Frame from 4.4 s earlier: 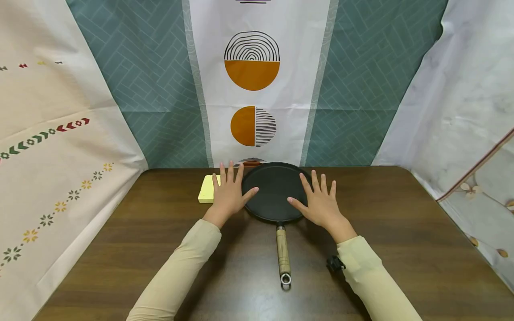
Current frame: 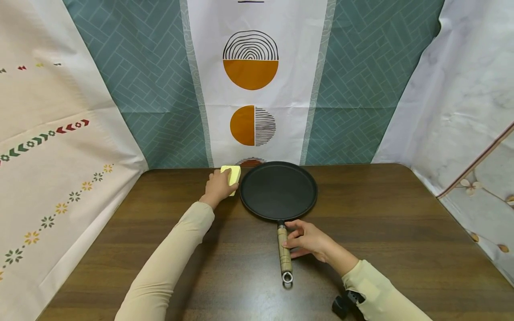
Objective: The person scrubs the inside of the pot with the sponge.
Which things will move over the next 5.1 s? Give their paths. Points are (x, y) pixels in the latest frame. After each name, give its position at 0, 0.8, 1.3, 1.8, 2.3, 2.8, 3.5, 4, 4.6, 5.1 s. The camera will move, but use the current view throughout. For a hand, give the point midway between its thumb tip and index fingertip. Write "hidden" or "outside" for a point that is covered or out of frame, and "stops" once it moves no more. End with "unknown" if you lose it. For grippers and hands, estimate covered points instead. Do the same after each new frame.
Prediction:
yellow sponge: (230, 178) (256, 176) (265, 182) (267, 186) (270, 189) (276, 196) (283, 201) (295, 202) (301, 197) (302, 189)
left hand: (231, 177) (256, 177) (265, 184) (267, 188) (269, 193) (275, 201) (280, 206) (292, 207) (300, 201) (303, 192)

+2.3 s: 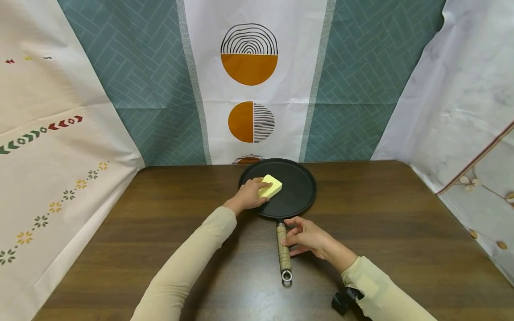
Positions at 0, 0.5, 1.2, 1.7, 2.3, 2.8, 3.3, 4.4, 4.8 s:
yellow sponge: (269, 187) (275, 194) (282, 198) (294, 200) (300, 195) (302, 186) (302, 181) (289, 171) (280, 169)
left hand: (268, 191) (274, 199) (279, 204) (291, 205) (299, 199) (302, 190) (301, 184) (290, 171) (281, 170)

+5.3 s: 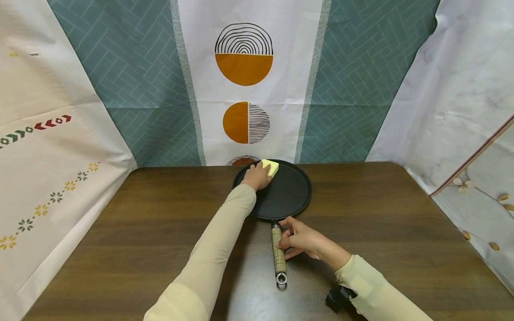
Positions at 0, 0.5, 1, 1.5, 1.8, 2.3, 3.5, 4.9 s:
yellow sponge: (267, 169) (263, 171) (260, 172) (258, 174) (258, 176) (258, 178) (265, 191) (237, 175)
left hand: (269, 171) (264, 172) (260, 173) (258, 176) (257, 178) (258, 180) (266, 195) (239, 178)

